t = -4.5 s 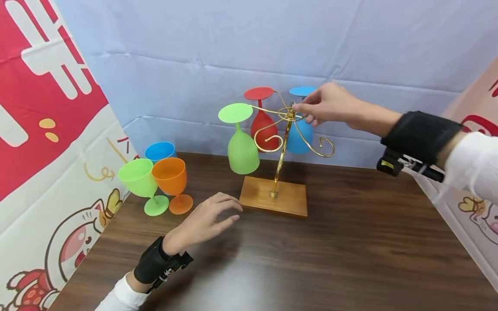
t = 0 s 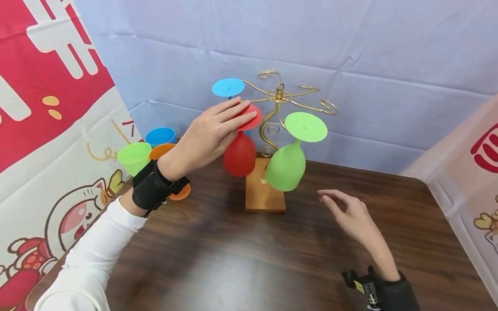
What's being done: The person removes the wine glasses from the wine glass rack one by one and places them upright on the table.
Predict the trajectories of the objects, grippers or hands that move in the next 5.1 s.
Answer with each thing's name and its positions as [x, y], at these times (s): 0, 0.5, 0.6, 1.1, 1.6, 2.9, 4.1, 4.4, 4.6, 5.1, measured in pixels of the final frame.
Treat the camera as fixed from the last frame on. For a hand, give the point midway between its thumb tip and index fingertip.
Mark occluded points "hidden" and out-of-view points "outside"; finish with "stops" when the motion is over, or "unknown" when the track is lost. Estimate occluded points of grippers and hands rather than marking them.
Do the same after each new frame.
red plastic wine glass: [241, 147] [250, 144] [250, 143] [248, 144] [240, 145] [252, 141] [239, 151] [233, 154] [230, 171] [233, 185]
left hand: [253, 124] [264, 123] [267, 122] [265, 116] [255, 119] [270, 114] [249, 130] [232, 130] [220, 133] [209, 160]
right hand: [325, 195] [323, 198] [324, 199] [324, 200] [325, 201] [324, 203] [322, 205] stops

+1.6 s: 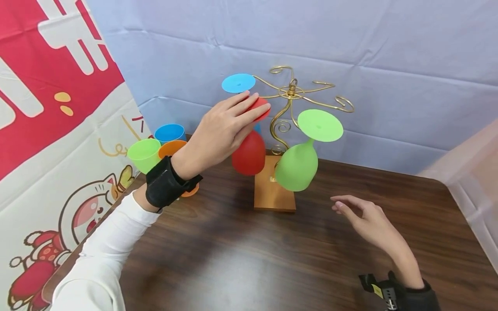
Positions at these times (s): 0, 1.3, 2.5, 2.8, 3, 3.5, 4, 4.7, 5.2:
red plastic wine glass: [251, 143] [264, 139] [250, 150] [244, 153] [241, 170] [242, 184] [275, 207] [286, 217] [291, 224]
left hand: [267, 117] [283, 111] [260, 129] [243, 128] [230, 130] [218, 158] [251, 193] [268, 208] [274, 224]
right hand: [337, 202] [337, 204] [334, 206] [335, 207] [335, 208] [333, 207] [313, 210] [301, 222] [302, 225]

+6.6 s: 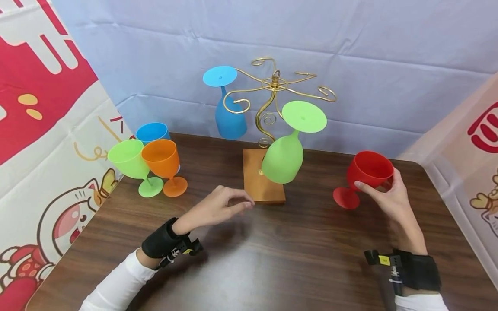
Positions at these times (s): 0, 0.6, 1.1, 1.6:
left hand: [259, 207] [306, 130] [312, 124] [309, 124]

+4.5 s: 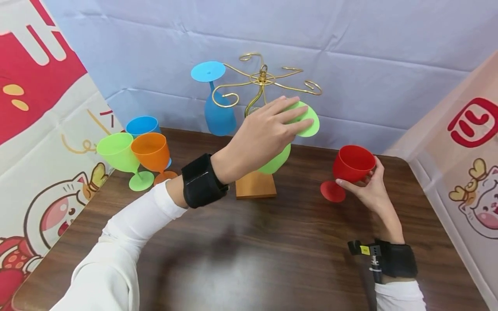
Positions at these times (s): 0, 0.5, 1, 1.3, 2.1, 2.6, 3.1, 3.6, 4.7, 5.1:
green plastic wine glass: [281, 150] [257, 152] [235, 174] [236, 183] [255, 211] [263, 209] [271, 209] [309, 198] [370, 192] [373, 191]
left hand: [310, 127] [268, 124] [217, 137] [212, 155] [239, 193] [245, 205] [250, 216] [248, 214] [225, 207] [202, 141]
right hand: [361, 167] [360, 168] [381, 164] [392, 159] [301, 203] [279, 208] [281, 204] [318, 193] [385, 180] [392, 178]

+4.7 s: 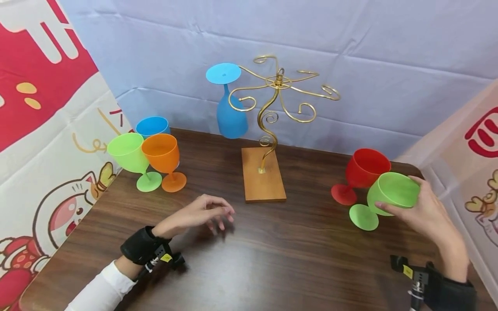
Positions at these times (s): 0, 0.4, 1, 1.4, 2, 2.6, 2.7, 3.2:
blue plastic wine glass: [230, 106] [230, 106] [230, 106] [240, 112] [237, 108] [234, 107] [234, 106] [238, 108]
left hand: [235, 211] [214, 144] [227, 79] [237, 81] [240, 74] [247, 72] [247, 71] [255, 74]
right hand: [402, 188] [408, 186] stops

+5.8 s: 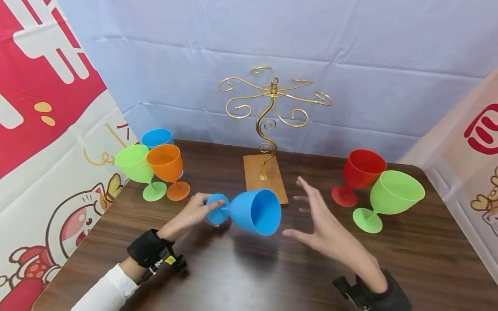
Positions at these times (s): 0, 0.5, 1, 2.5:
blue plastic wine glass: [248, 212] [267, 215] [270, 216] [356, 203]
left hand: [229, 204] [249, 217] [256, 223] [250, 224]
right hand: [297, 205] [285, 211] [285, 212] [373, 200]

